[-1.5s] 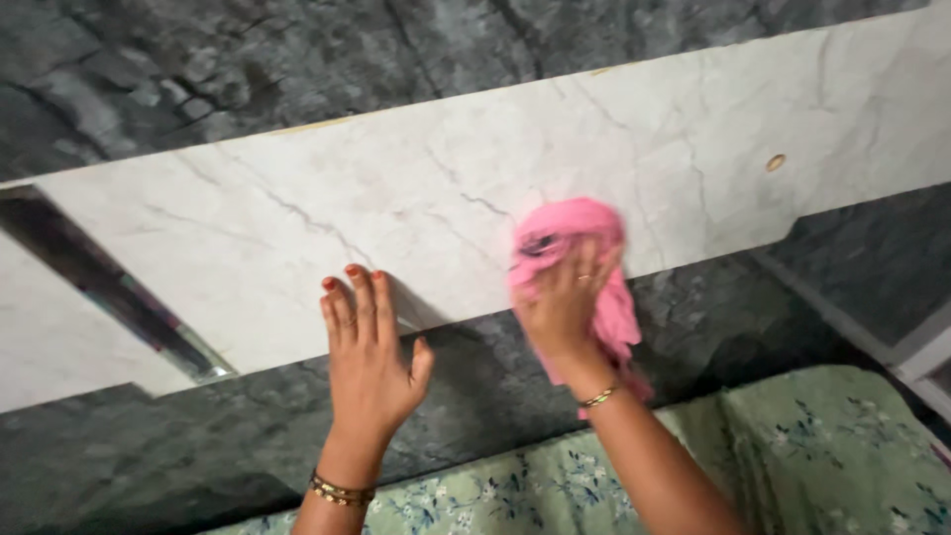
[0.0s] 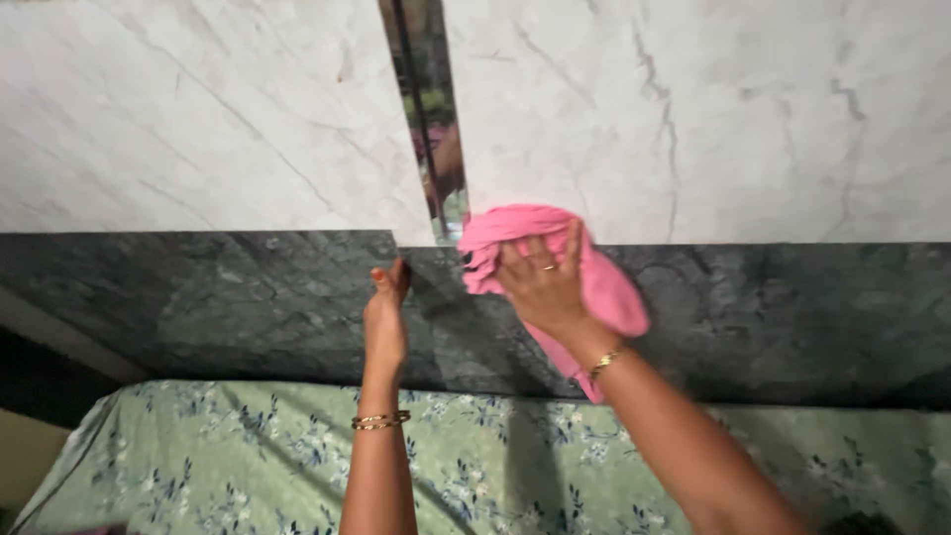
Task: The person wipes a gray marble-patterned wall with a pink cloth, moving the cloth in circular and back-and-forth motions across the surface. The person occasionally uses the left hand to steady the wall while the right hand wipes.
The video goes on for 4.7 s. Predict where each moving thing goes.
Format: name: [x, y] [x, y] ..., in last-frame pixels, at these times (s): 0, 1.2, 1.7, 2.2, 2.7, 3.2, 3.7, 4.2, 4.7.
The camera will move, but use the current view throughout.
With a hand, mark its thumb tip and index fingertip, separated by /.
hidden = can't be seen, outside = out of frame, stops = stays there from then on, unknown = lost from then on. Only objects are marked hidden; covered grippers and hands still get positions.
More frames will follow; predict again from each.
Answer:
pink cloth: [547, 275] [501, 308] [477, 366] [514, 367] [546, 373] [562, 312] [696, 298] [808, 297] [903, 327]
left hand: [373, 274]/[398, 263] [427, 431]/[387, 412] [435, 459]/[402, 426] [433, 455]/[404, 425] [442, 350]/[405, 310] [510, 302]/[473, 243] [619, 259]/[580, 206] [864, 241]/[875, 171] outside
right hand: [491, 284]/[503, 262] [462, 297]/[448, 285] [444, 369]/[421, 364] [504, 357]/[481, 352] [529, 371]/[512, 365] [552, 306]/[542, 282] [691, 288]/[719, 243] [812, 274]/[849, 244] [883, 297]/[944, 303]

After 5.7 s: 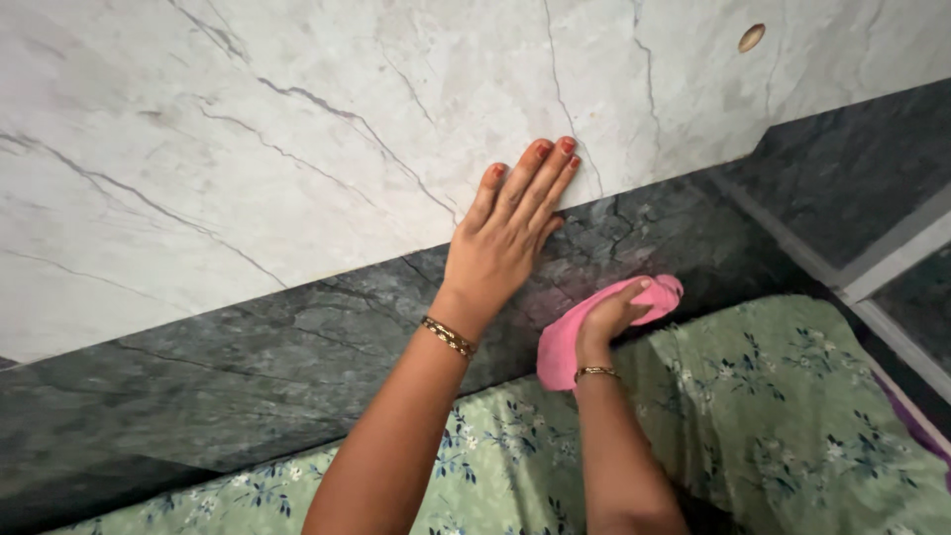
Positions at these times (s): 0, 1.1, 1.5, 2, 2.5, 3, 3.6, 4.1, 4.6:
pink cloth: [597, 324] [427, 313] [516, 329] [352, 390] [459, 357] [312, 404] [256, 432] [352, 427] [397, 402]
left hand: [557, 214]/[572, 152] [272, 249]/[317, 178] [165, 388]/[191, 323] [217, 429]/[175, 380] [259, 513]/[229, 481] [221, 521]/[239, 475] outside/[174, 513] outside/[190, 496] [283, 499]/[259, 464]
right hand: [646, 281]/[647, 302] [382, 329]/[396, 304] [508, 286]/[564, 276] [322, 391]/[315, 369] [434, 326]/[476, 296] [286, 403]/[275, 382] [226, 429]/[221, 401] [376, 374]/[383, 346] [385, 400]/[406, 375]

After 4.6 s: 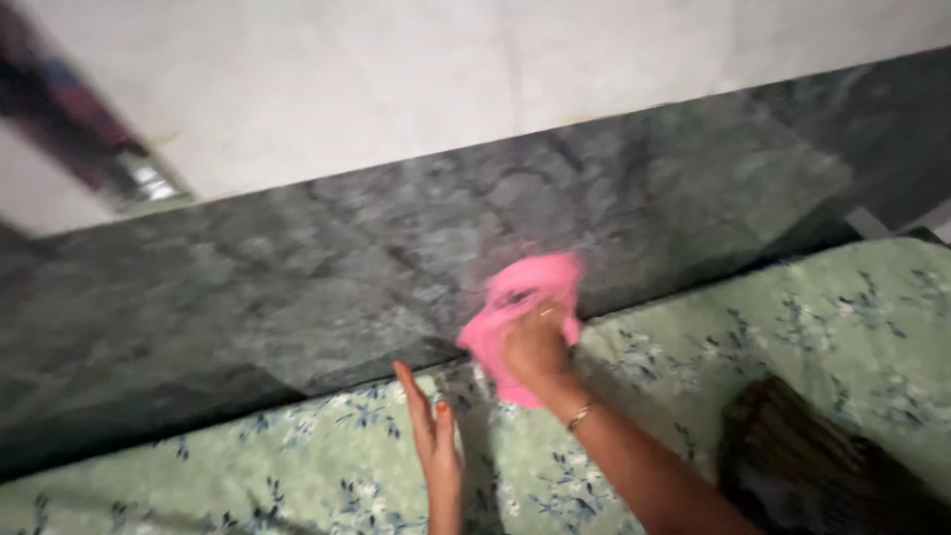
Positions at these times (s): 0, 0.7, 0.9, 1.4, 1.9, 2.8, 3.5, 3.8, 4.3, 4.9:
pink cloth: [523, 320] [754, 234] [721, 265] [633, 299] [542, 332] outside outside outside outside outside
left hand: [444, 403]/[402, 370] [677, 211]/[696, 139] [694, 172]/[719, 99] [643, 156]/[703, 90] [644, 159]/[696, 98] outside outside outside outside [818, 85]/outside
right hand: [512, 316]/[531, 292] [801, 176]/[831, 188] [788, 216]/[781, 228] [666, 272]/[650, 292] [580, 283]/[566, 296] outside [895, 14]/outside [898, 5]/outside outside outside

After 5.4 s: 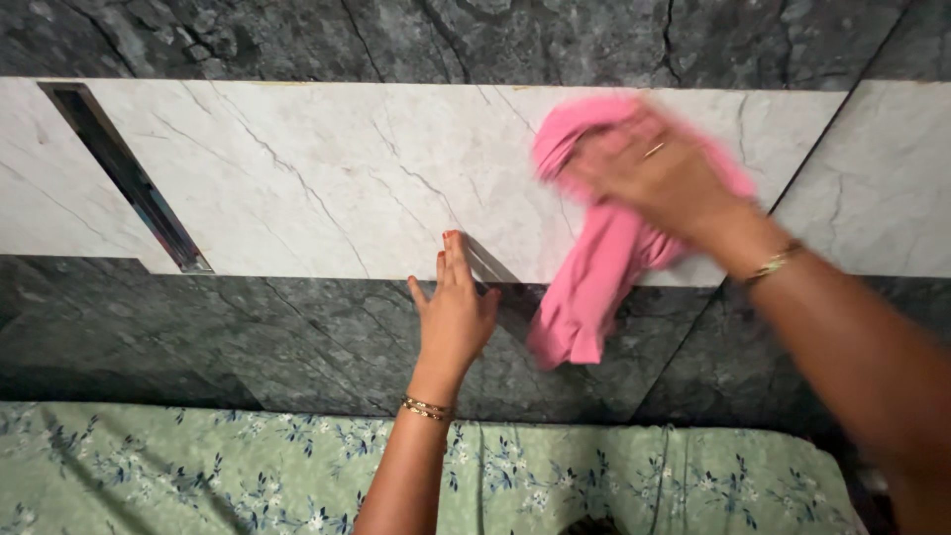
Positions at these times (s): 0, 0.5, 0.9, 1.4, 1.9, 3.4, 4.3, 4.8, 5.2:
pink cloth: [624, 208] [663, 283] [709, 213] [602, 385] [744, 237] [719, 304] [757, 288] [683, 376] [692, 350]
left hand: [496, 297]/[450, 234] [507, 291]/[466, 230] [513, 291]/[467, 229] [509, 297]/[471, 230] [509, 297]/[473, 228] [691, 299]/[666, 218] [854, 136]/[835, 33] [688, 362]/[668, 321] [672, 382]/[649, 343]
right hand: [609, 169]/[576, 157] [652, 279]/[625, 261] [697, 187]/[691, 154] [600, 383]/[569, 371] [764, 156]/[828, 125] [729, 254]/[761, 239] [762, 262]/[781, 235] [687, 354]/[697, 334] [701, 320]/[722, 294]

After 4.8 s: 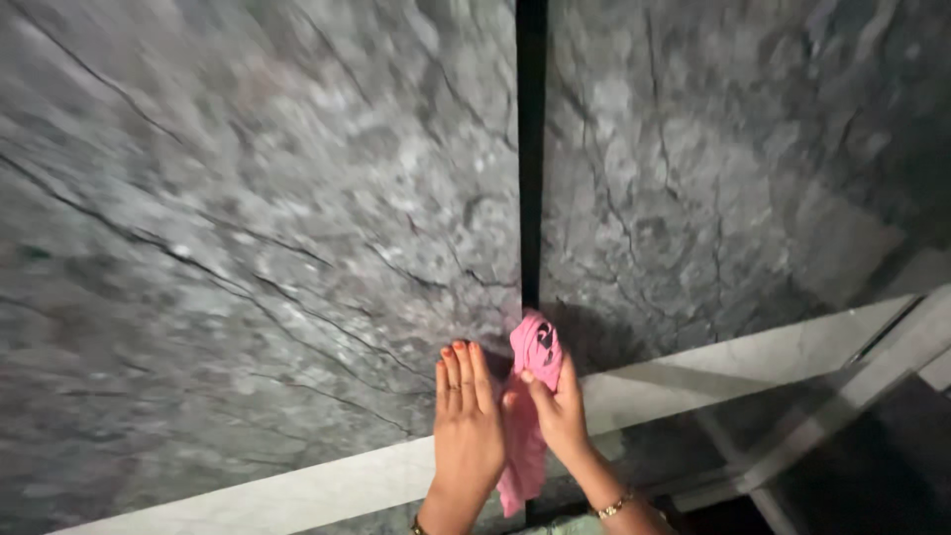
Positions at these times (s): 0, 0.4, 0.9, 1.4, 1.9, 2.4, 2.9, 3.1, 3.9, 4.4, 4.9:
pink cloth: [528, 401] [519, 373] [524, 302] [506, 260] [492, 44] [526, 302] [624, 378] [603, 374] [698, 161] outside outside
left hand: [508, 394]/[468, 348] [506, 419]/[465, 377] [480, 351]/[437, 265] [328, 180]/[301, 50] [335, 188]/[305, 53] [347, 174]/[318, 55] [346, 169]/[321, 60] [347, 167]/[323, 58] [532, 125]/outside unknown
right hand: [529, 372]/[537, 344] [521, 331]/[541, 293] [524, 224]/[554, 169] [509, 148]/[554, 82] outside [532, 214]/[540, 180] [607, 296]/[631, 253] [613, 301]/[644, 259] [719, 14]/outside outside outside

